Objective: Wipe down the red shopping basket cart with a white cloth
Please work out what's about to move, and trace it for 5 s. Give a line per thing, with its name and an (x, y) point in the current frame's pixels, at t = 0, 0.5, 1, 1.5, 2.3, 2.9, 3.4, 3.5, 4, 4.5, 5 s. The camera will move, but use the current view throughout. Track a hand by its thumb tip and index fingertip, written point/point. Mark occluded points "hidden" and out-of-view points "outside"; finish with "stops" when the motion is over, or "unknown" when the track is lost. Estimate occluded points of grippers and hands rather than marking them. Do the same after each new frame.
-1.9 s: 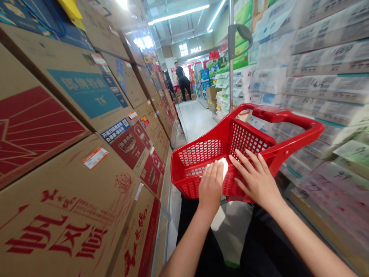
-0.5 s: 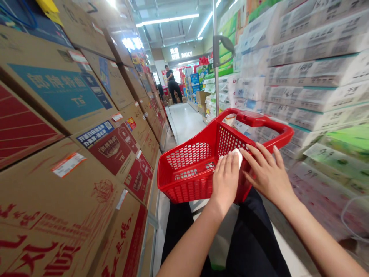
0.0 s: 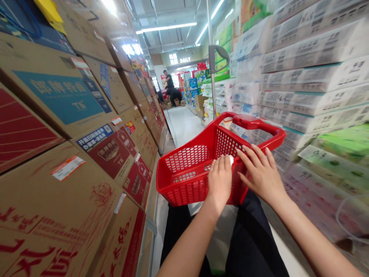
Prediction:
white cloth: (229, 161) (233, 158) (245, 158) (250, 156) (257, 149) (254, 152) (243, 158) (251, 153) (228, 164) (245, 156) (220, 168)
left hand: (227, 168)/(229, 156) (231, 171)/(236, 155) (242, 173)/(250, 158) (247, 173)/(256, 158) (253, 163)/(261, 150) (249, 165)/(257, 151) (236, 170)/(246, 157) (246, 166)/(256, 153) (222, 178)/(231, 165) (240, 169)/(248, 154) (214, 180)/(224, 166)
right hand: (240, 171)/(238, 151) (258, 163)/(256, 146) (260, 167)/(257, 148) (263, 167)/(264, 140) (265, 161)/(272, 134) (262, 162)/(266, 136) (262, 163)/(266, 136) (260, 163)/(264, 136) stops

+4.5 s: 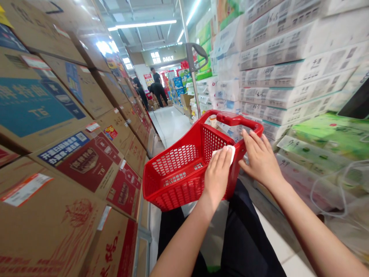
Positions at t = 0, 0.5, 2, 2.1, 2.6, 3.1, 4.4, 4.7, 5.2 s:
white cloth: (229, 152) (206, 167) (222, 157) (221, 153) (238, 146) (226, 148) (233, 151) (253, 134) (249, 138)
left hand: (225, 166)/(232, 151) (202, 180)/(210, 165) (220, 169)/(221, 147) (222, 166)/(216, 147) (226, 170)/(213, 148) (214, 176)/(213, 157) (222, 170)/(224, 149) stops
right hand: (243, 158)/(243, 132) (243, 159)/(243, 133) (226, 169)/(226, 151) (228, 169)/(234, 151) (243, 151)/(246, 144) (233, 163)/(221, 150) (244, 164)/(236, 152) (255, 151)/(252, 135) (253, 155)/(250, 138)

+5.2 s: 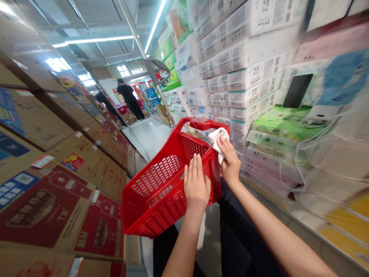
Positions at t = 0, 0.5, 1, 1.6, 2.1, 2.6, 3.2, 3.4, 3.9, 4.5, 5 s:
red shopping basket cart: (176, 177) (176, 177) (177, 176) (177, 175) (176, 176) (174, 175) (174, 177) (175, 177) (168, 181) (161, 182) (155, 182)
white cloth: (219, 141) (217, 142) (222, 154) (218, 154) (210, 155) (214, 138) (203, 153) (209, 143) (208, 133) (192, 141) (178, 153)
left hand: (203, 177)/(200, 155) (203, 177)/(199, 156) (203, 179)/(200, 157) (202, 178)/(199, 158) (202, 178)/(199, 157) (201, 178)/(199, 157) (201, 180)/(199, 158) (201, 180)/(199, 158) (195, 179)/(192, 161) (182, 185)/(177, 168) (178, 186)/(171, 170)
right hand: (226, 156)/(219, 141) (226, 157)/(217, 143) (229, 170)/(222, 158) (223, 170)/(218, 158) (221, 163)/(211, 157) (225, 151)/(212, 140) (215, 164)/(203, 156) (223, 152)/(209, 146) (220, 141)/(207, 134) (203, 149)/(190, 144) (189, 159)/(177, 157)

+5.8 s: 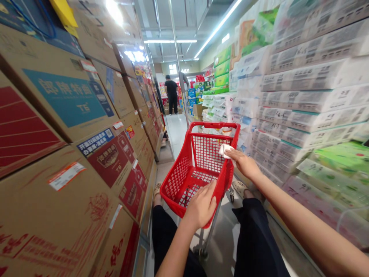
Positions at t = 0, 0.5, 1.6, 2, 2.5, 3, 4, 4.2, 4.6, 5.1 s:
red shopping basket cart: (200, 171) (203, 172) (205, 175) (204, 170) (204, 170) (206, 170) (207, 167) stops
white cloth: (226, 151) (227, 154) (227, 167) (224, 171) (224, 172) (229, 172) (237, 190) (222, 195) (238, 188) (241, 187)
left hand: (215, 198)/(219, 182) (221, 201)/(223, 184) (242, 210)/(242, 186) (225, 213)/(229, 195) (231, 215)/(233, 195) (219, 214)/(219, 193) (210, 206)/(211, 186) (213, 208)/(215, 187) (219, 210)/(219, 188) (229, 215)/(225, 190)
right hand: (235, 160)/(224, 154) (237, 162)/(226, 154) (239, 181)/(227, 170) (238, 186)/(224, 175) (234, 184)/(222, 175) (242, 186)/(228, 175) (248, 206)/(236, 188) (231, 210)/(220, 193) (247, 206)/(236, 188) (251, 205)/(239, 187)

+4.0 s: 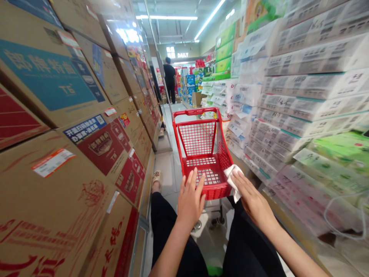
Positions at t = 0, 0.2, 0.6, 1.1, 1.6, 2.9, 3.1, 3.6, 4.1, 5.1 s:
white cloth: (233, 178) (217, 183) (234, 176) (237, 175) (238, 176) (240, 176) (237, 176) (232, 179) (222, 182) (225, 185)
left hand: (205, 192)/(207, 174) (208, 195)/(210, 174) (214, 197)/(215, 176) (223, 201)/(220, 177) (228, 204)/(225, 181) (227, 204)/(226, 182) (229, 204)/(227, 181) (229, 204)/(228, 181) (214, 191)/(213, 169) (217, 193)/(216, 170)
right hand: (242, 193)/(232, 176) (226, 196)/(215, 181) (242, 193)/(232, 176) (245, 192)/(234, 175) (248, 192)/(237, 175) (249, 191)/(237, 176) (245, 193)/(234, 177) (240, 195)/(230, 179) (232, 197)/(219, 181) (232, 200)/(220, 185)

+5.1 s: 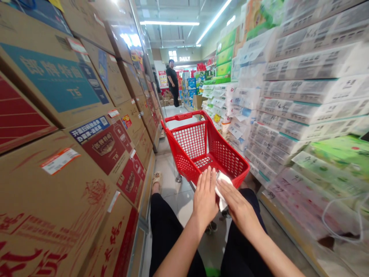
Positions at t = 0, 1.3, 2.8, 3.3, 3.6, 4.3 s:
red shopping basket cart: (204, 155) (204, 155) (201, 155) (199, 156) (198, 155) (197, 159)
white cloth: (223, 185) (243, 172) (229, 180) (241, 173) (240, 176) (243, 176)
left hand: (215, 193)/(215, 171) (221, 193)/(220, 172) (217, 178)/(221, 165) (219, 179)/(219, 163) (221, 180)/(223, 162) (227, 183)/(228, 163)
right hand: (230, 201)/(218, 185) (249, 185)/(239, 170) (236, 195)/(225, 177) (248, 189)/(240, 173) (244, 190)/(237, 173) (251, 190)/(247, 171)

